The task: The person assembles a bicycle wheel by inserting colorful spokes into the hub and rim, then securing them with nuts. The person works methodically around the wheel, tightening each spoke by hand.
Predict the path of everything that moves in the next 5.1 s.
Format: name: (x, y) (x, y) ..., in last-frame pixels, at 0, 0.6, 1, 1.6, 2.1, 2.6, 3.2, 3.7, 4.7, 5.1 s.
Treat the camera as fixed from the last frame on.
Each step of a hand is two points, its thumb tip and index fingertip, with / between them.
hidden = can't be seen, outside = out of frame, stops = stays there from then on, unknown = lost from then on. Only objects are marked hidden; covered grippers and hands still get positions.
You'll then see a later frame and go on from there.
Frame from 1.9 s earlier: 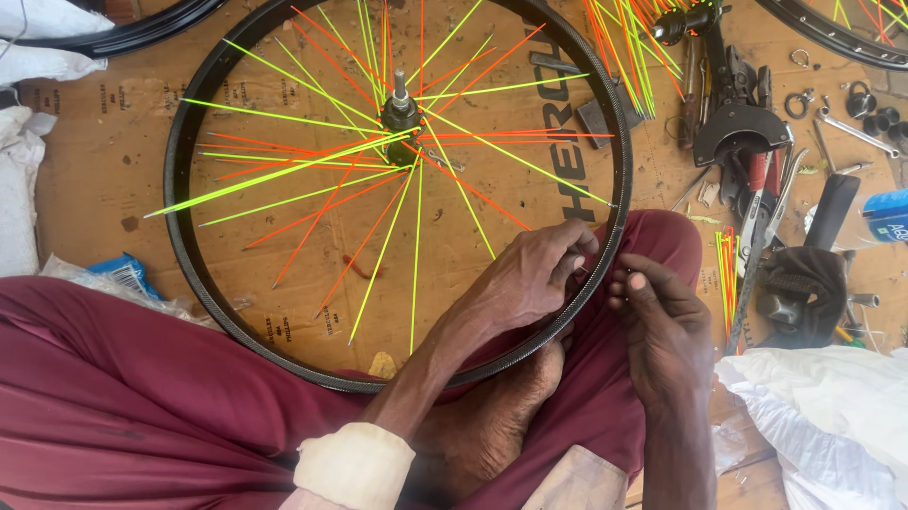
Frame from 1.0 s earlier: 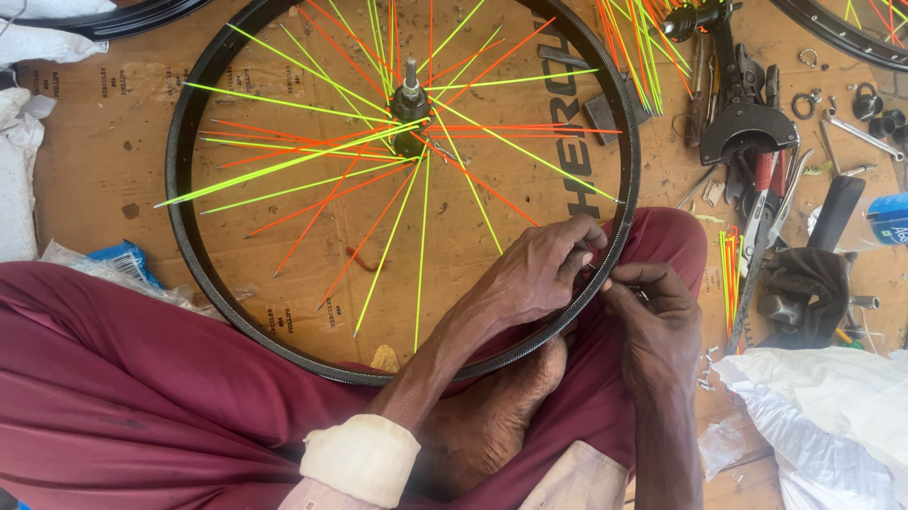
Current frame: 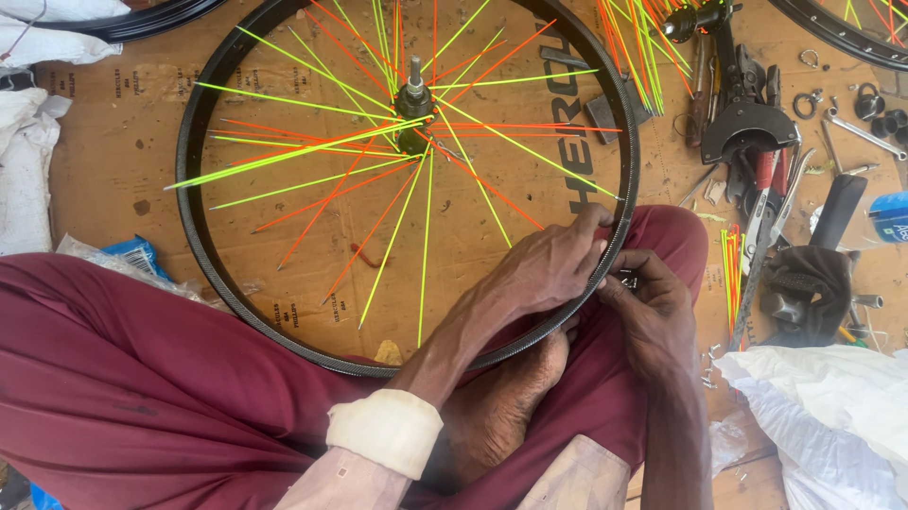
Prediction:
black bicycle wheel with neon spokes: (409, 156) (408, 154) (408, 154) (410, 146) (410, 147) (407, 145) (423, 143) (423, 144) (440, 141) (424, 147)
handful of small silver spoke nuts: (627, 280) (624, 281) (632, 293) (637, 299) (638, 300) (628, 295) (659, 273) (659, 273) (653, 266) (653, 263)
left hand: (601, 250)/(599, 221) (593, 249)/(596, 209) (610, 271)/(603, 235) (604, 278)/(584, 270) (560, 270)/(578, 232) (573, 257)/(563, 240) (604, 220)/(590, 224) (604, 228)/(593, 231) (606, 233)/(598, 226) (603, 235)/(594, 238)
right hand: (601, 278)/(605, 263) (600, 278)/(604, 263) (641, 274)/(640, 259) (646, 279)/(641, 264) (601, 283)/(609, 275) (595, 281)/(599, 276) (621, 261)/(624, 249) (625, 262)/(628, 252) (620, 251)/(627, 237) (613, 259)/(617, 242)

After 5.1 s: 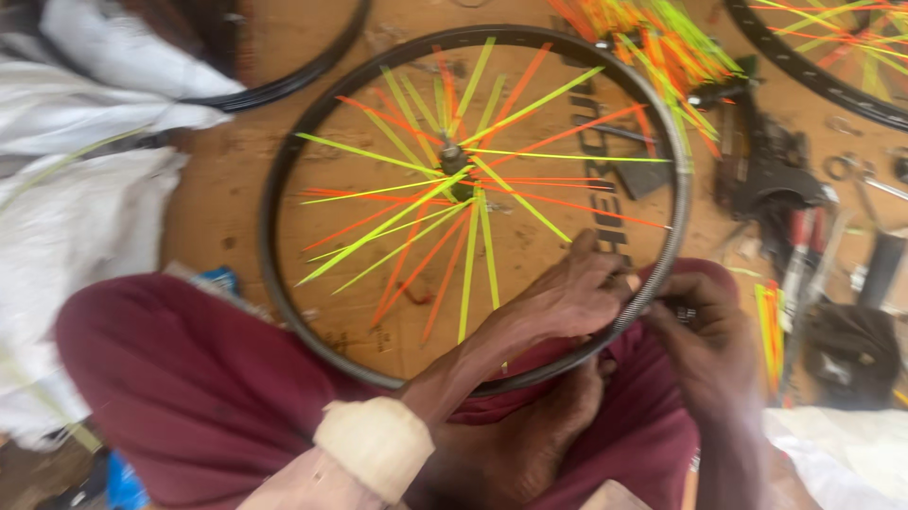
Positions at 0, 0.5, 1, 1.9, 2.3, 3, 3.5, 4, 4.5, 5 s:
black bicycle wheel with neon spokes: (471, 201) (479, 201) (494, 211) (481, 213) (461, 208) (470, 204) stops
handful of small silver spoke nuts: (685, 313) (679, 313) (695, 331) (674, 338) (662, 341) (656, 332) (655, 330) hidden hidden hidden
left hand: (635, 285)/(627, 288) (639, 282)/(624, 279) (378, 100)/(302, 62) (315, 81)/(316, 83) (614, 268)/(612, 251) (624, 284)/(639, 246) (623, 292)/(643, 245) (480, 250)/(453, 200) (465, 262)/(454, 221) (472, 270)/(459, 253)
right hand: (646, 307)/(649, 292) (647, 310)/(651, 291) (662, 329)/(668, 319) (646, 334)/(647, 325) (634, 324)/(640, 309) (634, 325)/(642, 300) (632, 322)/(643, 298) (636, 311)/(632, 307) (634, 310)/(628, 308) (600, 319)/(600, 345)

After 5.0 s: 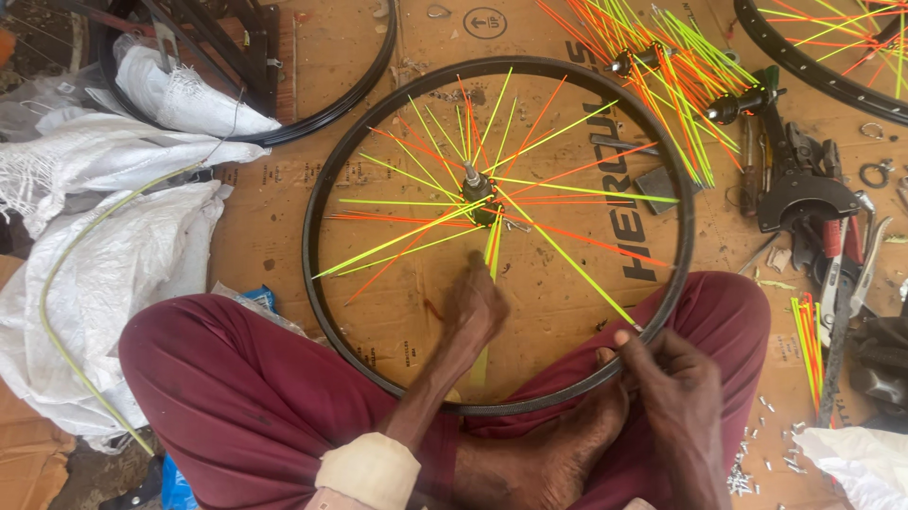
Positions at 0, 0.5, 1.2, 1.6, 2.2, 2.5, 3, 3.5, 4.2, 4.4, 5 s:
black bicycle wheel with neon spokes: (495, 227) (497, 224) (505, 220) (503, 219) (504, 206) (501, 211) (492, 212) (493, 217) (493, 218) (500, 221) (491, 216)
handful of small silver spoke nuts: hidden hidden (688, 365) (677, 371) (659, 388) hidden hidden hidden (699, 344) (712, 336) (701, 327)
left hand: (496, 287)/(483, 271) (571, 189)/(567, 192) (455, 213)/(458, 189) (474, 220)/(466, 214) (468, 263)/(466, 234) (532, 245)/(523, 240) (524, 242)/(521, 232) (612, 267)/(539, 249) (645, 298)/(648, 276) (662, 294)/(663, 263) (654, 290)/(659, 269)
right hand: (625, 334)/(626, 360) (639, 319)/(647, 354) (706, 331)/(685, 331) (688, 354)/(677, 337) (662, 350)/(662, 346) (655, 343)/(660, 342) (688, 317)/(687, 314) (684, 336)/(686, 321) (675, 334)/(684, 332) (684, 337)/(690, 327) (679, 326)/(678, 317)

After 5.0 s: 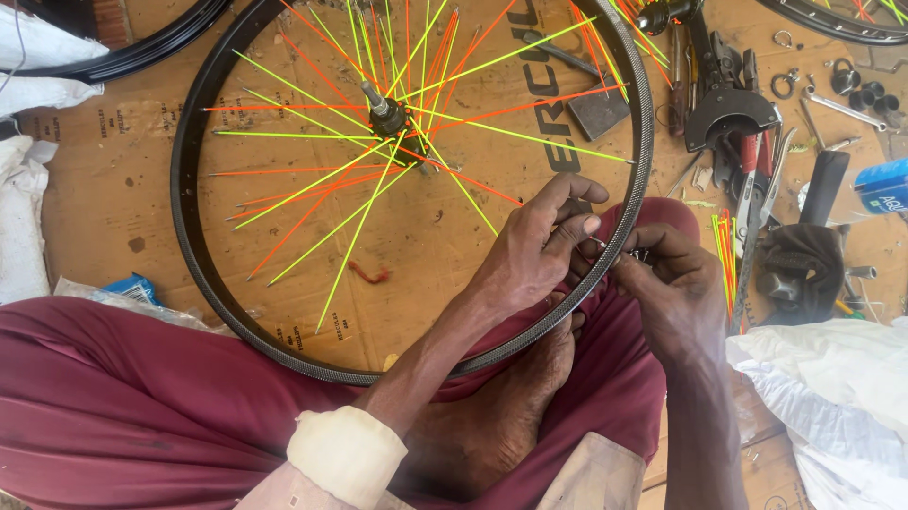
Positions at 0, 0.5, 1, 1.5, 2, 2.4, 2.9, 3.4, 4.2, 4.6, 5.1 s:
handful of small silver spoke nuts: (638, 255) (639, 253) (635, 253) (638, 252) (642, 251) (623, 263) (650, 241) (640, 264) (628, 294) (618, 282) (644, 261)
left hand: (594, 222)/(598, 200) (594, 224)/(596, 204) (599, 231)/(593, 203) (598, 228)/(610, 183) (610, 215)/(610, 163) (593, 235)/(601, 182) (599, 210)/(621, 150) (625, 254)/(610, 213) (565, 257)/(585, 223) (584, 238)/(563, 234) (601, 218)/(591, 222)
right hand: (618, 257)/(616, 247) (617, 254)/(615, 247) (615, 257)/(615, 248) (617, 252)/(619, 235) (615, 250)/(616, 233) (601, 252)/(601, 244) (622, 236)/(628, 218) (643, 252)/(646, 235) (598, 284)/(606, 277) (591, 271)/(597, 263) (611, 252)/(615, 239)

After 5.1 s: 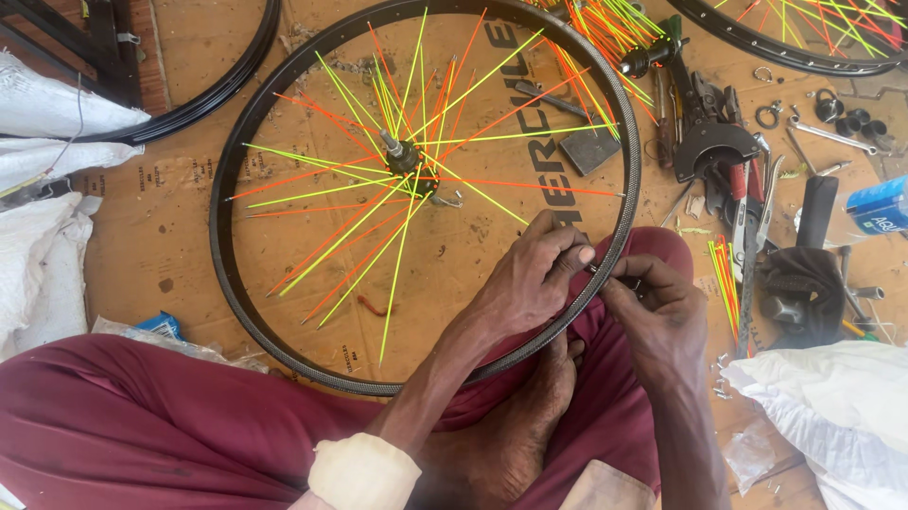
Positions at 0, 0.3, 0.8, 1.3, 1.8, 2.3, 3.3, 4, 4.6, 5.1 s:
handful of small silver spoke nuts: (637, 288) (634, 290) (630, 286) (630, 290) (630, 292) (633, 302) (598, 341) (600, 330) (602, 321) (621, 328)
left hand: (590, 249)/(583, 253) (583, 255)/(583, 253) (581, 269)/(596, 238) (593, 255)/(599, 224) (590, 257)/(601, 211) (591, 270)/(594, 227) (433, 245)/(408, 214) (483, 211)/(483, 198) (388, 214)/(385, 182) (445, 203)/(419, 199)
right hand: (605, 280)/(608, 268) (606, 286)/(609, 274) (606, 283)/(611, 269) (599, 290)/(608, 270) (599, 287)/(605, 273) (603, 290)/(604, 283) (603, 315)/(588, 315) (581, 289)/(583, 307) (590, 278)/(593, 292) (632, 308)/(632, 292)

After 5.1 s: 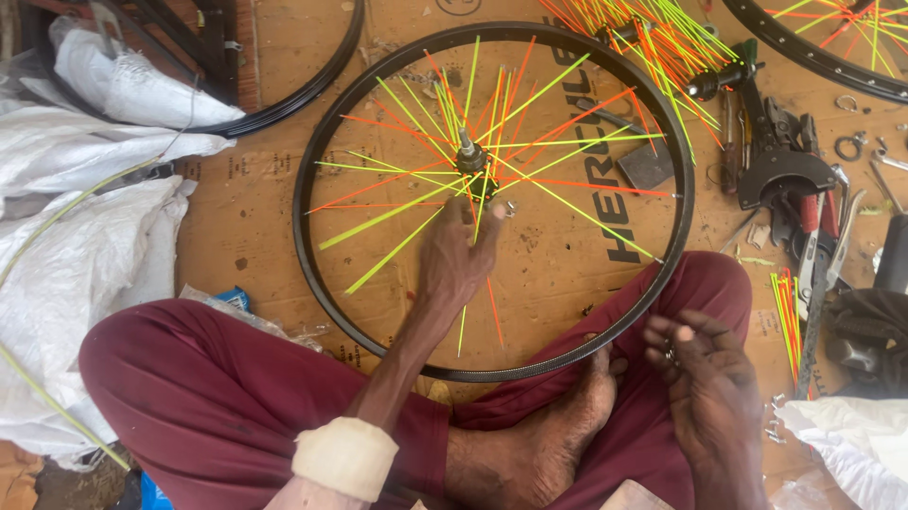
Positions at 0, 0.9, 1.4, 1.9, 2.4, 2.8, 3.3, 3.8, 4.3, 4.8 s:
handful of small silver spoke nuts: (670, 353) (678, 335) (701, 336) (695, 344) (692, 336) (689, 324) (688, 311) (688, 313) (707, 320) (703, 353)
left hand: (501, 212)/(475, 206) (602, 255)/(526, 249) (625, 293)/(639, 276) (625, 297)/(635, 283) (621, 299)/(631, 286) (634, 297)/(633, 281) (647, 266)/(650, 246) (643, 279)/(660, 222) (703, 242)/(670, 207) (659, 322)/(628, 313)
right hand: (684, 334)/(684, 317) (697, 314)/(683, 302) (670, 324)/(676, 312) (659, 333)/(668, 325) (657, 331)/(669, 326) (660, 320)/(664, 307) (658, 302)/(662, 285) (656, 303)/(658, 286) (720, 312)/(724, 293) (720, 309)/(701, 308)

